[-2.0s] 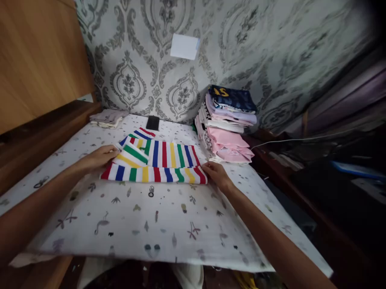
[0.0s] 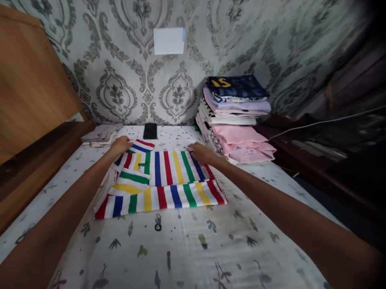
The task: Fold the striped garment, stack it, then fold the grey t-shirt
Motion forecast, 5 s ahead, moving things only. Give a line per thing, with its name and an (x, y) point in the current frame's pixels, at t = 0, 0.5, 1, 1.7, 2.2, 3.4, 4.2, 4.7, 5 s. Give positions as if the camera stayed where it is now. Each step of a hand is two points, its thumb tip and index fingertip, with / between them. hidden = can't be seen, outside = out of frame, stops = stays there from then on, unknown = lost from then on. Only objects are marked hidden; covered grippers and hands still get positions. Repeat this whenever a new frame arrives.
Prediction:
multicolored striped shirt: (162, 178) (162, 178) (162, 183) (162, 184) (163, 184) (159, 183) (162, 183) (164, 187) (137, 185)
left hand: (133, 144)/(131, 143) (129, 155)/(127, 153) (125, 174)/(129, 174) (122, 184)/(122, 185) (129, 165)/(130, 158) (197, 166)/(196, 167) (202, 161)/(205, 160) (175, 146)/(179, 143) (149, 154)/(150, 148)
right hand: (194, 151)/(188, 147) (197, 155)/(194, 154) (199, 159)/(196, 159) (202, 162)/(198, 162) (193, 159)/(191, 154) (213, 174)/(212, 168) (220, 190)/(223, 192) (206, 179)/(211, 182) (156, 184)/(152, 188)

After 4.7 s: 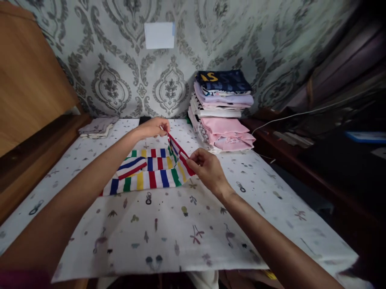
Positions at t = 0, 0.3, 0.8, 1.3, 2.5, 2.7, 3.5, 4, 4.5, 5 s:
multicolored striped shirt: (154, 169) (131, 167) (136, 170) (139, 173) (137, 170) (124, 168) (114, 165) (111, 172) (113, 173) (114, 175)
left hand: (165, 135)/(168, 133) (141, 142)/(143, 137) (143, 148)/(141, 146) (163, 160)/(170, 158) (154, 146)/(156, 144) (140, 139)/(141, 136) (107, 149)/(107, 147) (125, 158)/(134, 154) (134, 156)/(140, 147) (120, 163)/(125, 153)
right hand: (188, 160)/(191, 163) (146, 165)/(143, 169) (142, 178)/(133, 177) (140, 192)/(144, 176) (164, 178)/(168, 179) (146, 173)/(148, 174) (97, 186)/(91, 185) (86, 208)/(93, 186) (83, 218)/(90, 190) (128, 175)/(132, 171)

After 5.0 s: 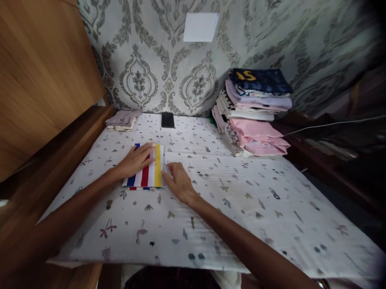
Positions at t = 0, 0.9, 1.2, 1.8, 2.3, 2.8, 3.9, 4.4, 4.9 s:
multicolored striped shirt: (145, 169) (177, 179) (173, 177) (178, 179) (177, 185) (223, 190) hidden (265, 128) (265, 128)
left hand: (153, 158)/(156, 148) (157, 170)/(152, 164) (173, 176)/(174, 163) (168, 169)/(163, 155) (175, 182)/(165, 167) (222, 186)/(209, 174) (229, 175)/(220, 177) (232, 177)/(221, 179) (209, 161)/(202, 164)
right hand: (164, 171)/(165, 168) (196, 168)/(192, 163) (174, 180)/(176, 165) (196, 182)/(206, 170) (208, 189)/(213, 187) (282, 193)/(240, 179) unknown

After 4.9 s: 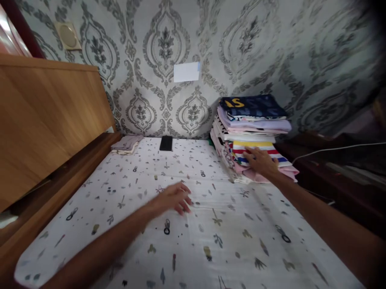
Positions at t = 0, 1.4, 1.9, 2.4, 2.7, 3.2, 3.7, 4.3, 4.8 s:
grey printed t-shirt: (127, 143) (131, 146) (153, 190) (163, 196) (167, 198) (171, 220) (170, 221) (180, 207) (186, 143)
left hand: (188, 189)/(186, 192) (137, 157)/(137, 159) (144, 205)/(145, 201) (180, 225)/(189, 217) (143, 197)/(146, 195) (104, 206)/(102, 206) (103, 224)/(109, 215) (118, 165)/(113, 162) (122, 128)/(114, 122)

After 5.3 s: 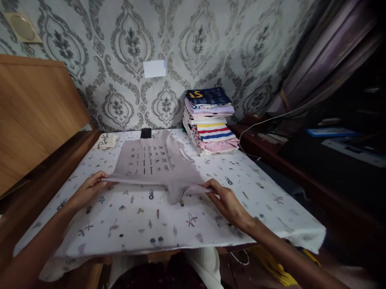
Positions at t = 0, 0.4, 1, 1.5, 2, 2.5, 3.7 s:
grey printed t-shirt: (156, 165) (155, 181) (155, 186) (155, 185) (155, 185) (158, 186) (157, 181)
left hand: (110, 181)/(107, 180) (99, 208)/(101, 206) (125, 149)/(122, 147) (131, 147)/(129, 144) (139, 152)/(138, 147) (127, 148)/(126, 146) (121, 166)/(118, 160)
right hand: (207, 191)/(203, 190) (207, 228)/(206, 228) (184, 151)/(188, 150) (183, 151)/(182, 149) (174, 150)/(174, 147) (169, 138)/(170, 136) (183, 161)/(182, 154)

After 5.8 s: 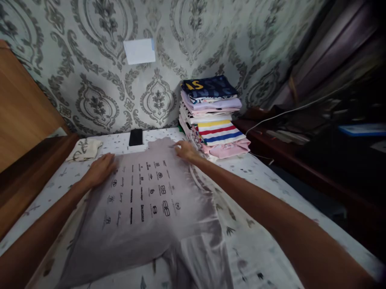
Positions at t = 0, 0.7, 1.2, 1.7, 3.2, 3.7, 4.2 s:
grey printed t-shirt: (148, 205) (148, 210) (146, 217) (148, 215) (148, 219) (150, 217) (151, 215)
right hand: (176, 149)/(174, 148) (178, 146)/(180, 143) (189, 192)/(182, 190) (190, 160)/(189, 161) (180, 202)/(181, 207) (140, 184)/(138, 184) (135, 179)/(131, 180)

